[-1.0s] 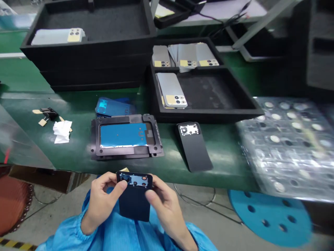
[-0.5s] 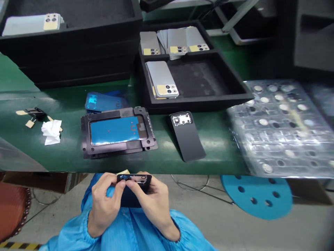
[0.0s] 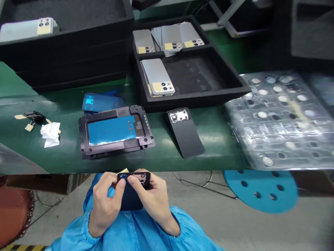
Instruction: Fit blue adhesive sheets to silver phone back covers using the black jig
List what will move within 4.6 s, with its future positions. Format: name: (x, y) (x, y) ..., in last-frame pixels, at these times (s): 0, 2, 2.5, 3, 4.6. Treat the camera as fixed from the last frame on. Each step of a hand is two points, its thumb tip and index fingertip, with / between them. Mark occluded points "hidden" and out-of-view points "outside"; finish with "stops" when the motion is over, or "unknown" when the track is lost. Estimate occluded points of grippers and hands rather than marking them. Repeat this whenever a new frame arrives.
silver phone back cover with black inner side: (133, 193) hidden hidden (99, 207) (124, 191)
right hand: (128, 175)/(127, 183) (106, 206)/(109, 174) (106, 206)/(108, 172) (128, 178)/(126, 162) (124, 172)/(126, 183)

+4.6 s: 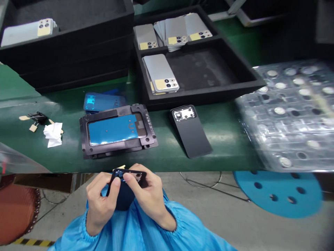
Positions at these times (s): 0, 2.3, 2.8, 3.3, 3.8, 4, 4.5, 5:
silver phone back cover with black inner side: (125, 191) hidden hidden (116, 200) (125, 188) (124, 189) (122, 191) (119, 188)
right hand: (124, 173)/(127, 183) (111, 218)/(105, 185) (106, 211)/(113, 166) (140, 212)/(120, 182) (123, 171)/(122, 174) (125, 174)/(121, 173) (122, 174)/(120, 173) (120, 178)/(119, 175)

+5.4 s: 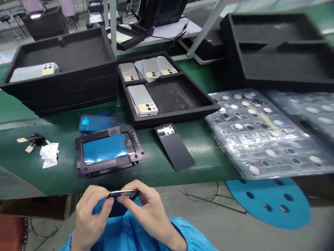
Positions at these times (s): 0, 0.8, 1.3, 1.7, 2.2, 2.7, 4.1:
silver phone back cover with black inner side: (120, 202) (111, 204) (112, 206) (113, 204) (112, 205) (111, 205) hidden
left hand: (109, 195)/(112, 196) (97, 185)/(94, 183) (91, 184)/(91, 166) (96, 183)/(92, 167) (96, 183)/(95, 169) (94, 182)/(95, 171) (74, 181)/(68, 165)
right hand: (118, 196)/(120, 199) (113, 214)/(107, 201) (115, 213)/(105, 207) (114, 213)/(103, 207) (112, 215)/(103, 206) (111, 216)/(100, 209) unknown

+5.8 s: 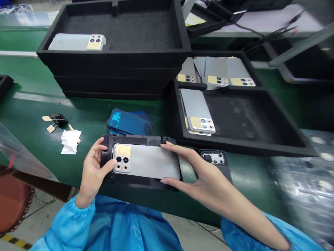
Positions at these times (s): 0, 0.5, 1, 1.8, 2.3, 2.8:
silver phone back cover with black inner side: (147, 162) (145, 161) (144, 161) (141, 160) (142, 158) (137, 157)
left hand: (116, 160)/(105, 151) (115, 159)/(104, 152) (115, 159)/(105, 152) (116, 157)/(108, 152) (114, 152)/(104, 149) (110, 153)/(104, 149)
right hand: (164, 173)/(163, 147) (162, 172)/(161, 145) (162, 171)/(159, 147) (150, 176)/(144, 150) (163, 175)/(164, 149) (140, 192)/(146, 164)

